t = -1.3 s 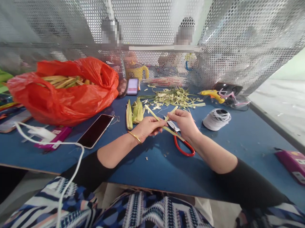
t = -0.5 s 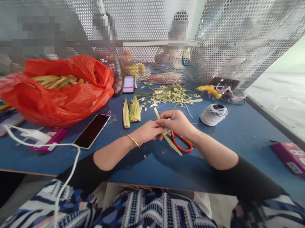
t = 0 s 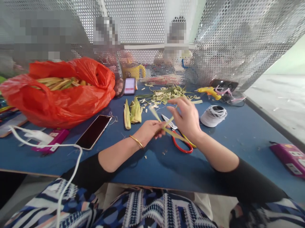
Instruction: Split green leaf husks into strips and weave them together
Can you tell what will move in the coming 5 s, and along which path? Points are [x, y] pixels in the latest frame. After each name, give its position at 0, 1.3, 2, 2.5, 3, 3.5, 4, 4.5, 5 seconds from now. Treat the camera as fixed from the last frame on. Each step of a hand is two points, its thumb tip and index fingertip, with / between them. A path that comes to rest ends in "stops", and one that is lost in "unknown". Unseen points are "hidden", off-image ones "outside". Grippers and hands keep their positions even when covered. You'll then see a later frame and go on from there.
woven green husk strips: [164, 127] [159, 117] [160, 122] [160, 126] [161, 127] [163, 134] [161, 122] stops
left hand: [170, 121]/[169, 128] [162, 119]/[164, 117] [163, 122]/[163, 121] [167, 123]/[162, 127] [166, 123]/[166, 130] [166, 132]/[159, 142] [164, 124]/[165, 126] [165, 123]/[167, 121] [166, 125]/[168, 121]
right hand: [168, 107]/[169, 112] [165, 123]/[168, 125] [160, 130]/[164, 140] [166, 116]/[167, 120] [175, 110]/[173, 111] [167, 121]/[168, 125] [164, 125]/[161, 126] [166, 125]/[163, 128] [160, 131]/[156, 133]

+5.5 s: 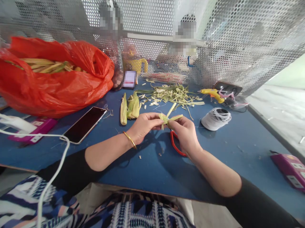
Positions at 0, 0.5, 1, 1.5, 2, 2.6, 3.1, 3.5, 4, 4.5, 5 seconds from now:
woven green husk strips: [164, 119] [159, 116] [161, 118] [165, 121] [163, 119] [163, 120] [163, 122] [164, 124] [168, 132] [169, 135] [167, 132]
left hand: [166, 121]/[168, 121] [160, 117]/[160, 116] [165, 121]/[161, 118] [171, 127]/[169, 124] [167, 121]/[162, 119] [168, 123]/[165, 121] [166, 124]/[165, 122] [164, 128]/[166, 128] [166, 135]/[164, 140] [177, 136]/[165, 142] [171, 133]/[166, 139]
right hand: [168, 121]/[169, 123] [168, 118]/[170, 121] [165, 124]/[161, 125] [169, 121]/[171, 126] [167, 120]/[168, 121] [167, 122]/[169, 126] [167, 124]/[168, 128] [168, 124]/[168, 127] [168, 121]/[170, 126] [170, 119]/[171, 124] [175, 114]/[174, 117]

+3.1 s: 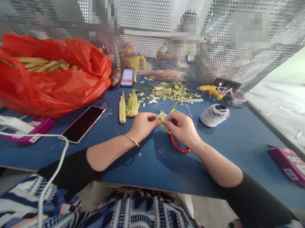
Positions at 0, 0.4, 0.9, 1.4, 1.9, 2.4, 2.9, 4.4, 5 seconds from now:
woven green husk strips: [162, 119] [163, 122] [167, 130] [167, 132] [166, 129] [158, 114] [157, 112] [159, 116] [164, 126]
left hand: [164, 122]/[163, 120] [163, 126]/[164, 126] [164, 133]/[163, 138] [176, 133]/[164, 139] [170, 130]/[165, 136] [163, 115]/[155, 123] [160, 110]/[158, 114] [164, 112]/[161, 119] [170, 125]/[165, 130]
right hand: [166, 122]/[167, 126] [167, 121]/[167, 125] [167, 118]/[169, 123] [168, 116]/[170, 122] [173, 111]/[173, 114] [161, 124]/[171, 131] [166, 117]/[166, 116] [162, 121]/[168, 128] [164, 115]/[170, 122]

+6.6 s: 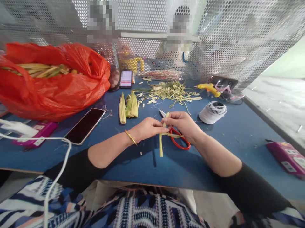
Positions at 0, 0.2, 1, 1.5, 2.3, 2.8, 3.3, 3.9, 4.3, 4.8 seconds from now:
woven green husk strips: [163, 131] [164, 131] [162, 123] [162, 124] [158, 110] [155, 110] [158, 115] [156, 113] [156, 115] [160, 111]
left hand: [171, 131]/[160, 137] [169, 133]/[162, 139] [168, 116]/[164, 126] [169, 122]/[168, 127] [166, 114]/[163, 111] [162, 113]/[162, 113] [167, 116]/[161, 119] [161, 109]/[162, 114] [161, 115]/[159, 117] [165, 114]/[163, 111]
right hand: [161, 120]/[165, 125] [162, 117]/[167, 123] [165, 110]/[166, 115] [169, 108]/[169, 114] [160, 120]/[169, 129] [163, 116]/[165, 116] [162, 123]/[164, 133] [164, 118]/[166, 124] [162, 121]/[164, 128] [171, 106]/[171, 110]

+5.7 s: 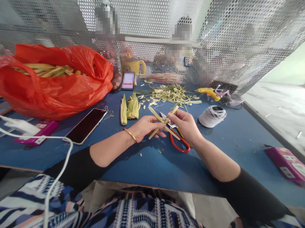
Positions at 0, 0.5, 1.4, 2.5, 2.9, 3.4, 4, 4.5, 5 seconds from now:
woven green husk strips: [164, 123] [159, 120] [162, 126] [162, 119] [161, 118] [161, 120] [157, 116] [162, 118] [161, 119]
left hand: [167, 125]/[168, 122] [162, 119]/[162, 121] [165, 122]/[164, 130] [164, 120]/[166, 118] [167, 123]/[168, 120] [165, 121]/[165, 119] [160, 118]/[157, 118] [166, 123]/[166, 122] [169, 128]/[165, 123]
right hand: [167, 113]/[169, 119] [163, 126]/[164, 131] [167, 120]/[164, 122] [163, 124]/[163, 128] [159, 127]/[157, 130] [164, 121]/[166, 125] [165, 124]/[158, 124] [164, 118]/[166, 123] [164, 118]/[165, 122]

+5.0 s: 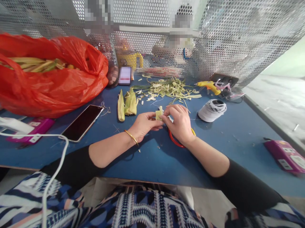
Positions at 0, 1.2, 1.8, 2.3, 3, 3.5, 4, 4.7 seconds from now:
left hand: [168, 123]/[164, 118] [164, 118]/[162, 115] [161, 119]/[160, 114] [156, 113]/[153, 110] [161, 115]/[161, 115] [160, 116]/[160, 116] [158, 115]/[159, 115] [167, 115]/[162, 117]

